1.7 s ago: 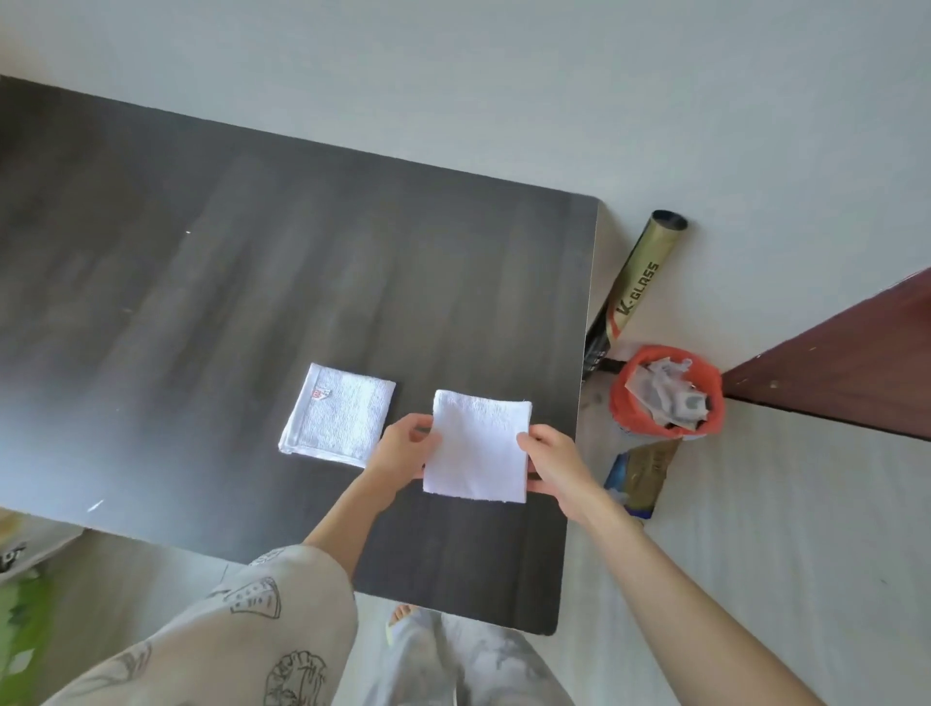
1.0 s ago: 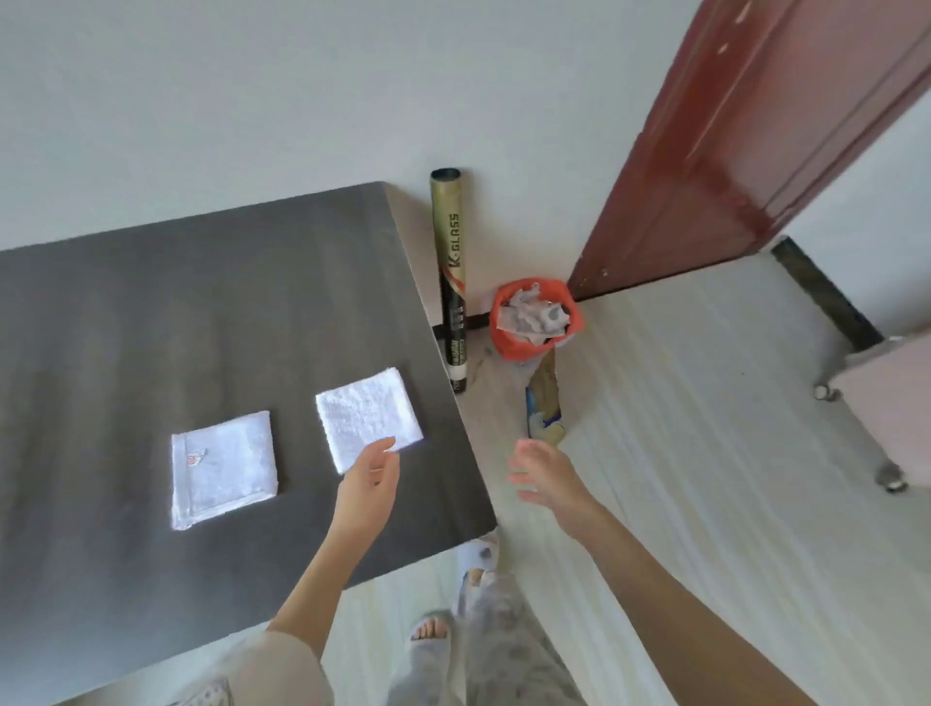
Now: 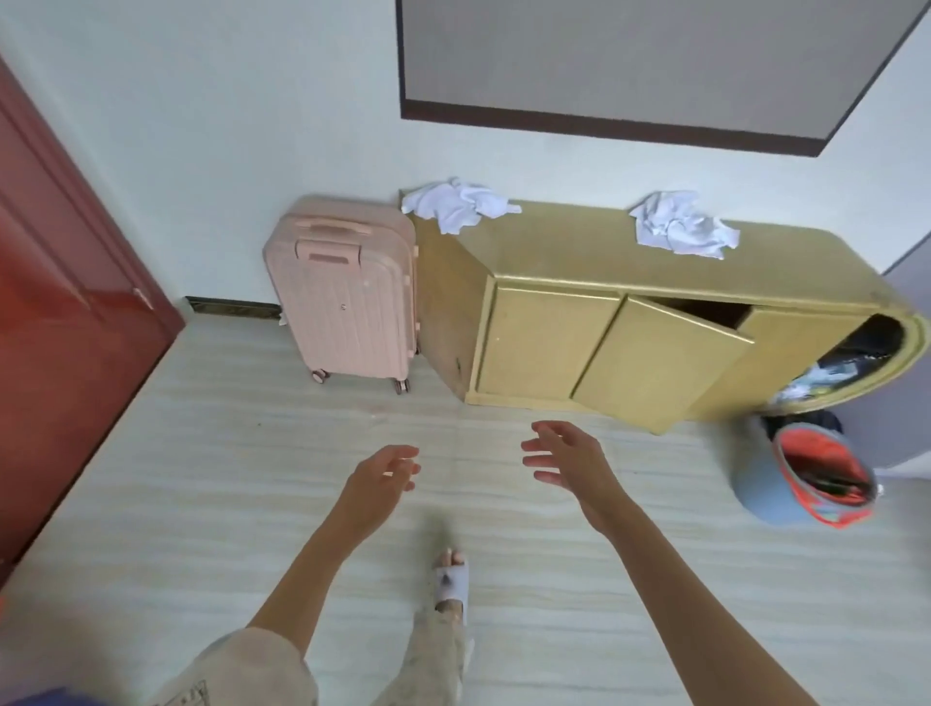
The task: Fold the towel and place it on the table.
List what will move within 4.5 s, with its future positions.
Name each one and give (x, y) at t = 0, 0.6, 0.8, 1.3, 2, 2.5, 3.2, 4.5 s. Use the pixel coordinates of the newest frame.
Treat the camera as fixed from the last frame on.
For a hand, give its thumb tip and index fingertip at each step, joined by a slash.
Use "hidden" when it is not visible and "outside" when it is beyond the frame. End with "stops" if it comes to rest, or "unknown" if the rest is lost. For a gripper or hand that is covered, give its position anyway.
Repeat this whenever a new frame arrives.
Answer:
white towel with small red logo: (701, 234) (701, 234) (701, 234) (701, 234) (702, 185) (643, 167) (598, 141) (571, 255)
left hand: (408, 462)/(420, 455) (532, 252)/(536, 257) (556, 236)/(564, 238) (601, 218)/(606, 220) (639, 181)/(642, 178) (646, 152)/(641, 146) (558, 119)/(555, 123) (535, 227)/(534, 229)
right hand: (541, 427)/(529, 427) (614, 257)/(607, 261) (631, 238)/(625, 242) (672, 243)/(674, 246) (699, 169)/(695, 177) (679, 120)/(677, 120) (646, 113)/(640, 116) (610, 235)/(606, 238)

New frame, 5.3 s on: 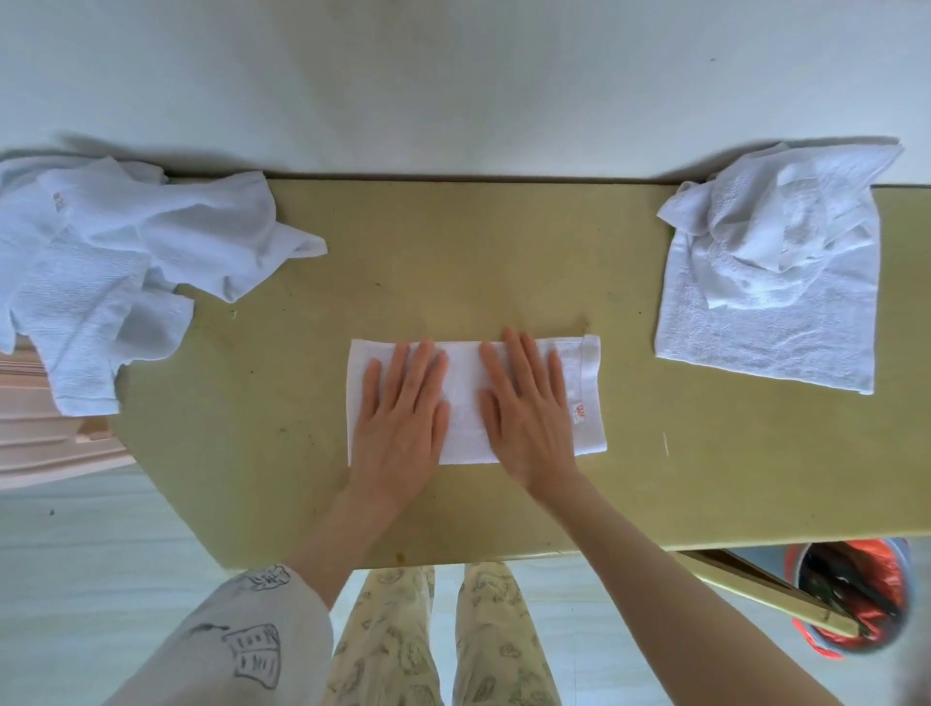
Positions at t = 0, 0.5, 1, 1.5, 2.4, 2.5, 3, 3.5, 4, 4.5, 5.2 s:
white towel with small red logo: (468, 402) (458, 400) (463, 400) (471, 400) (545, 395) (537, 390) (547, 404) (541, 439) (534, 450) stops
left hand: (438, 403)/(437, 362) (390, 368)/(378, 336) (395, 367)/(378, 346) (368, 352)/(363, 383) (571, 359)/(563, 348) (587, 368)/(578, 347) (520, 371)/(534, 335) (503, 381)/(503, 356) (507, 385)/(500, 375) (507, 374)/(505, 377) (500, 371)/(503, 376)
right hand: (489, 381)/(488, 349) (506, 385)/(516, 336) (506, 385)/(517, 339) (506, 386)/(517, 340) (621, 396)/(602, 393) (618, 395)/(600, 396) (599, 387)/(583, 369) (629, 388)/(618, 374) (585, 409)/(586, 399) (594, 396)/(591, 396) (592, 389)/(595, 389)

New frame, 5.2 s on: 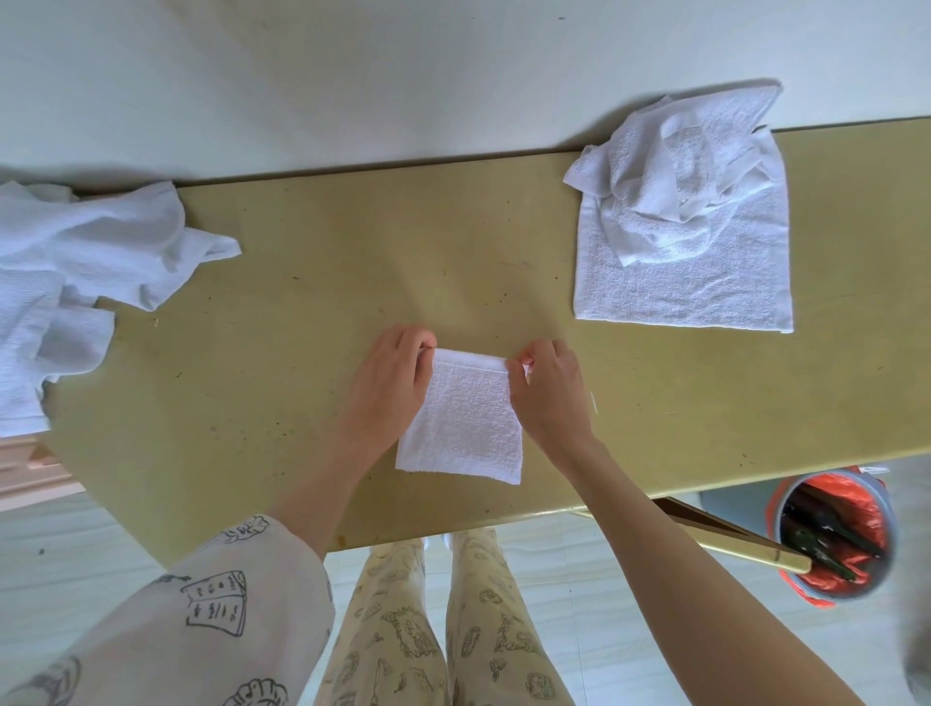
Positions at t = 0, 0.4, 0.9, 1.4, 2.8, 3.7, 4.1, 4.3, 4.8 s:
white towel with small red logo: (465, 416) (465, 415) (463, 421) (453, 420) (423, 494) hidden hidden hidden hidden
left hand: (420, 348)/(426, 353) (414, 351)/(422, 357) (405, 380)/(425, 363) (404, 379)/(426, 360) (405, 527)/(378, 465) outside unknown
right hand: (514, 356)/(521, 357) (511, 353)/(513, 354) (512, 352)/(513, 357) (461, 407)/(467, 363) (440, 459)/(446, 455) unknown

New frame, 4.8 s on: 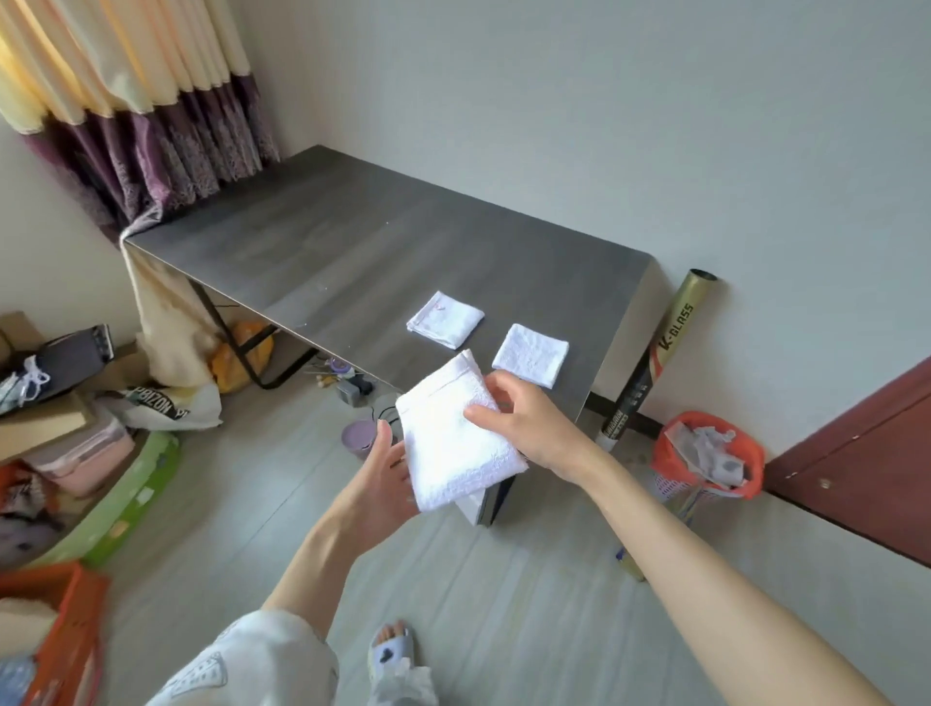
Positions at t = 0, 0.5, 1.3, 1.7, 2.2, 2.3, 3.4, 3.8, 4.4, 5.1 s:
white towel with small red logo: (454, 432) (424, 350) (446, 309) (446, 315) (445, 303) (445, 303) hidden hidden hidden hidden
left hand: (395, 417)/(441, 436) (407, 320)/(406, 345) (434, 292)/(436, 298) (431, 297)/(428, 304) (437, 298)/(446, 299) (456, 317)/(466, 319) unknown
right hand: (465, 408)/(468, 402) (455, 333)/(457, 354) (474, 312)/(471, 320) (474, 319)/(473, 328) (492, 340)/(493, 351) (506, 362)/(503, 368) unknown

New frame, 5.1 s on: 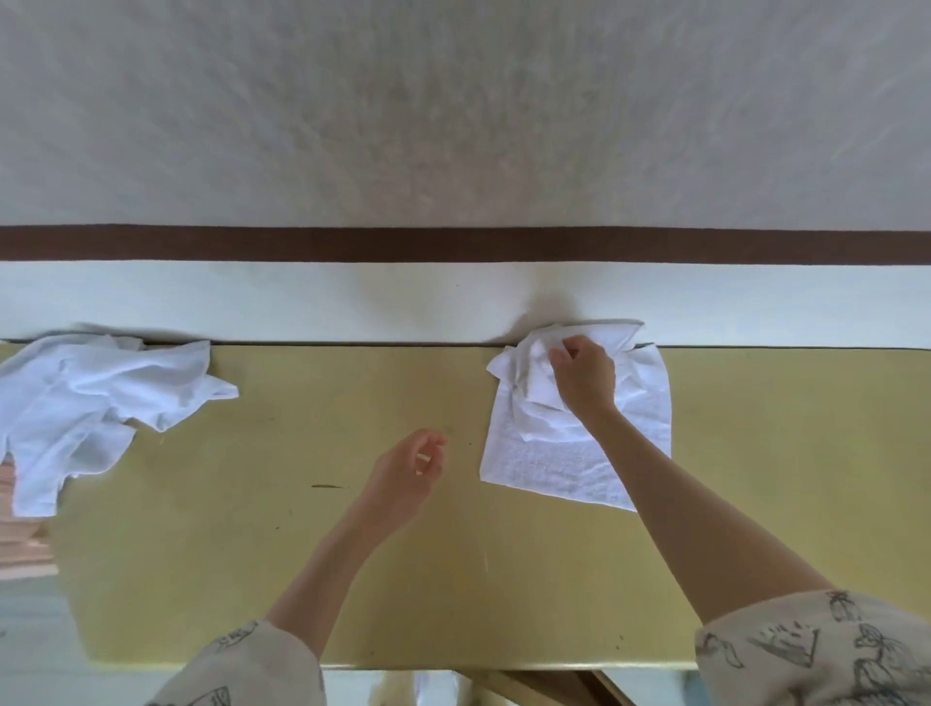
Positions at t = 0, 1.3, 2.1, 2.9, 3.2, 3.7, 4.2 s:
white towel with small red logo: (564, 386) (226, 443) (288, 410) (349, 504) stops
left hand: (442, 447)/(451, 440) (198, 416)/(190, 392) (158, 427)/(179, 419) (281, 443)/(282, 441) (283, 439)/(290, 437) (280, 442)/(287, 442) (274, 448)/(278, 452)
right hand: (560, 353)/(555, 364) (334, 323)/(304, 359) (410, 452)/(404, 449) (438, 471)/(438, 468) (443, 473)/(439, 470) (440, 478)/(436, 490) (442, 481)/(437, 497)

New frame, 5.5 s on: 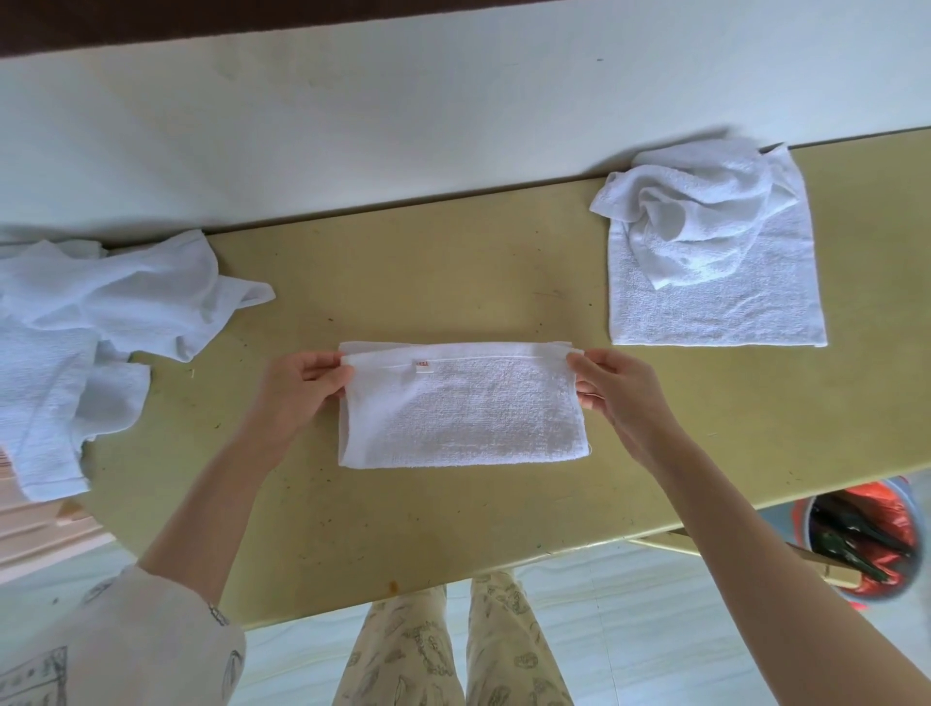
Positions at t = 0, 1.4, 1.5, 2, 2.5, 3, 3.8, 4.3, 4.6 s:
white towel with small red logo: (463, 405) (459, 405) (459, 406) (462, 408) (461, 408) (454, 407) (459, 409) (522, 400) (529, 402)
left hand: (351, 364)/(351, 350) (344, 347)/(341, 356) (344, 347)/(341, 358) (439, 355)/(444, 334) (434, 397)/(427, 351) (343, 390)/(302, 391) (356, 379)/(357, 396) (542, 370)/(537, 398) (563, 387)/(564, 403)
right hand: (565, 360)/(563, 372) (565, 364)/(571, 371) (565, 364)/(569, 370) (564, 360)/(578, 345) (495, 399)/(514, 355) (494, 402)/(517, 352) (504, 396)/(520, 345) (596, 400)/(571, 389) (596, 402)/(567, 391)

